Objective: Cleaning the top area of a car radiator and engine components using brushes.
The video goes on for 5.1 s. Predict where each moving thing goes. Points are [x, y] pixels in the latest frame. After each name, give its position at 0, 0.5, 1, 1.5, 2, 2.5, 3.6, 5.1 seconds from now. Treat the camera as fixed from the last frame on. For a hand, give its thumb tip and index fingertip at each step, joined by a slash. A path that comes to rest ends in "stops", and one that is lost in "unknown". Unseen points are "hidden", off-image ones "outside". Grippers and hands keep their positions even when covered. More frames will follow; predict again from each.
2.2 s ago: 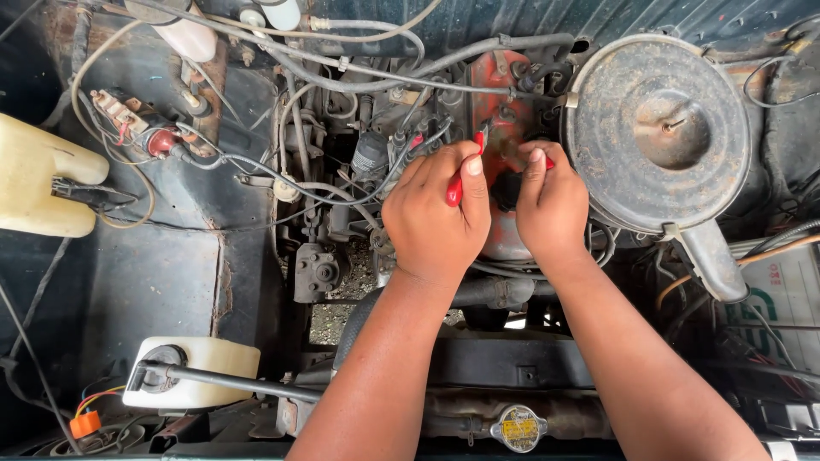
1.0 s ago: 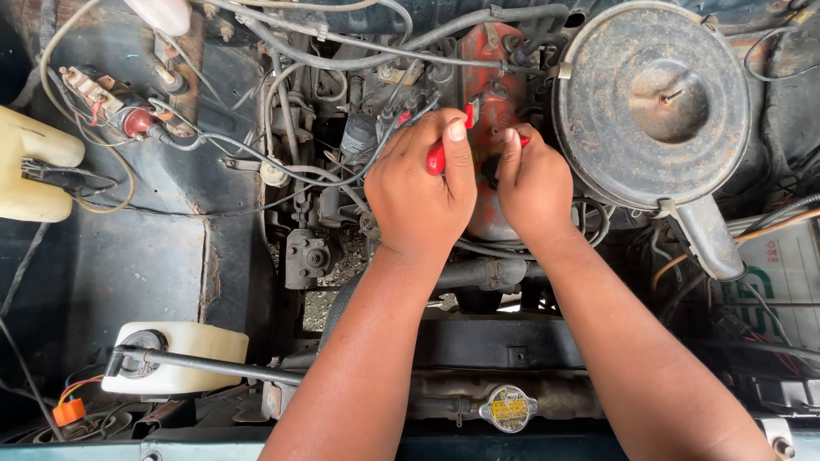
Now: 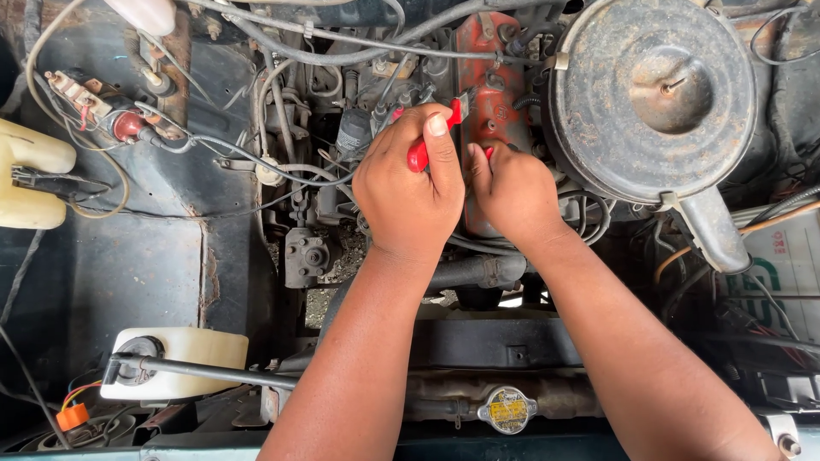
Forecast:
red-handled brush with dark bristles: [439, 128] [442, 131] [443, 131] [434, 128] [439, 128] [443, 130] [452, 136] [463, 157]
wooden brush with red tip and pale bristles: [484, 154] [480, 156] [482, 155] [470, 162] hidden hidden [479, 147] [510, 134]
left hand: [432, 117]/[449, 114] [437, 119]/[451, 113] [437, 118]/[453, 112] [430, 114]/[444, 111] [434, 114]/[448, 113] [437, 121]/[449, 121] [447, 127]/[457, 126] [473, 149]/[463, 140]
right hand: [474, 151]/[486, 160] [470, 152]/[489, 170] [472, 151]/[484, 171] [457, 162]/[465, 156] [458, 178]/[461, 183] [464, 198]/[465, 198] [466, 151]/[480, 151] [498, 132]/[496, 141]

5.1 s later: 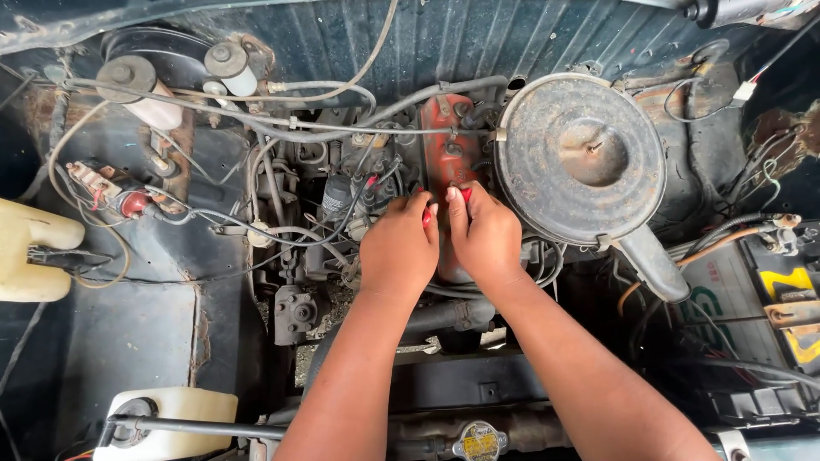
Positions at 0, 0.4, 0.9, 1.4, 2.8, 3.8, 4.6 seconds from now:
wooden brush with red tip and pale bristles: [464, 195] [461, 196] [579, 155] [519, 171] [587, 164] [494, 197] [483, 199]
left hand: [433, 209]/[427, 201] [434, 220]/[426, 214] [443, 220]/[438, 214] [452, 217]/[442, 219] [463, 212]/[447, 219] [458, 213]/[439, 212] [452, 205]/[441, 200]
right hand: [453, 194]/[454, 201] [446, 198]/[454, 200] [617, 155]/[596, 148] [544, 172]/[527, 172] [632, 164]/[593, 162] [499, 188]/[505, 191] [486, 192]/[500, 191]

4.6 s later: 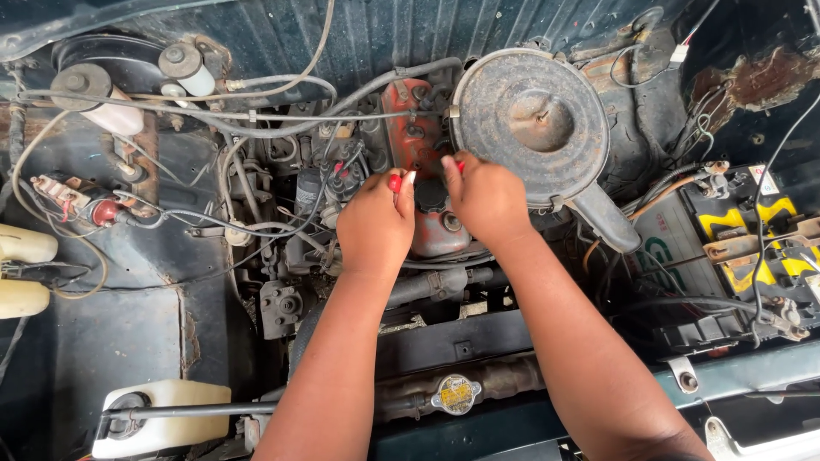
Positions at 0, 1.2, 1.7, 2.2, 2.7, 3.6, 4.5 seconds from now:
red-handled brush with dark bristles: [395, 183] [395, 185] [394, 183] [393, 185] [411, 193] [409, 195] [403, 157]
wooden brush with red tip and pale bristles: [443, 173] [439, 155] [436, 157] [440, 162] [434, 168] [434, 170] [423, 155]
left hand: [411, 178]/[403, 176] [403, 176]/[398, 170] [402, 178]/[399, 169] [401, 178]/[397, 168] [422, 191]/[414, 195] [420, 191]/[409, 196] [410, 183]/[402, 144]
right hand: [444, 165]/[459, 164] [445, 162]/[446, 153] [439, 166]/[442, 156] [446, 161]/[449, 160] [439, 160]/[432, 171] [450, 155]/[447, 168] [447, 162]/[422, 152]

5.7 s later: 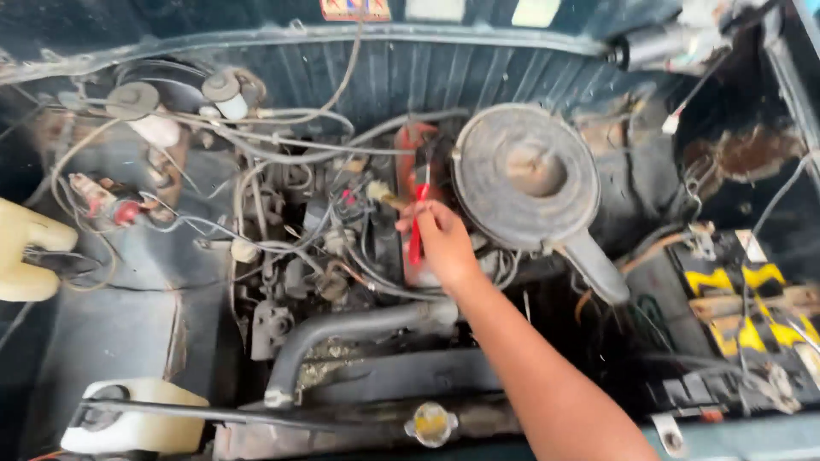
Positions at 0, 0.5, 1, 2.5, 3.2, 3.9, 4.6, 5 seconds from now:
red-handled brush with dark bristles: [419, 211] [411, 202] [416, 207] [408, 223] [408, 236] stops
wooden brush with red tip and pale bristles: [397, 205] [389, 201] [396, 204] hidden [438, 195] [432, 200] [411, 215] [397, 199]
right hand: [418, 206]/[403, 214] [414, 211]/[396, 213] [419, 210]/[404, 222] [418, 216]/[405, 230] [438, 196]/[439, 196] [432, 201]/[432, 204] [422, 198]/[413, 218] [414, 196]/[398, 205]

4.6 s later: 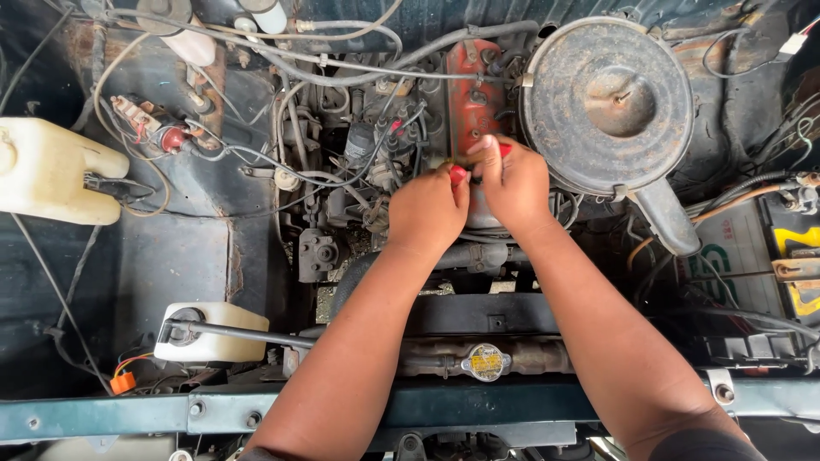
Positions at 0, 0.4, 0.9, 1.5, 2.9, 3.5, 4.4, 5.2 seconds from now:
red-handled brush with dark bristles: [456, 174] [458, 176] [478, 189] [473, 201] [468, 204] stops
wooden brush with red tip and pale bristles: [471, 156] [459, 138] [486, 135] [473, 140] [466, 132] [451, 158] [470, 133] [481, 134]
left hand: [464, 180]/[450, 182] [463, 181]/[450, 183] [482, 190]/[473, 200] [475, 195]/[467, 205] [471, 201]/[460, 206] [467, 213]/[459, 216] stops
right hand: [487, 138]/[472, 160] [479, 136]/[459, 145] [492, 134]/[490, 134] [487, 132]/[474, 138] [468, 147]/[466, 134] [456, 159]/[454, 153] [475, 143]/[469, 136] [482, 139]/[474, 130]

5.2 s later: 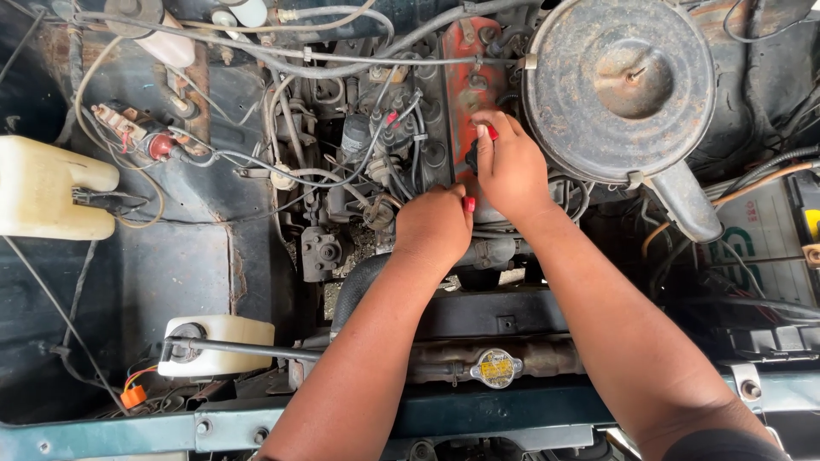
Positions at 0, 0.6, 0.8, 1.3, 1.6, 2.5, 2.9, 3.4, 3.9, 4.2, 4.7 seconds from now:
wooden brush with red tip and pale bristles: [482, 124] [472, 123] [489, 103] [489, 99] [471, 131] [483, 117] [470, 134] [476, 111] [465, 128] [462, 141] [460, 137]
right hand: [483, 129]/[475, 120] [489, 125]/[475, 123] [493, 122]/[484, 105] [492, 124]/[484, 105] [491, 124]/[476, 127] [493, 126]/[485, 118] [485, 125]/[480, 128] [490, 123]/[481, 113] [472, 132]/[470, 122] [468, 137]/[469, 132] [466, 138]/[466, 131]

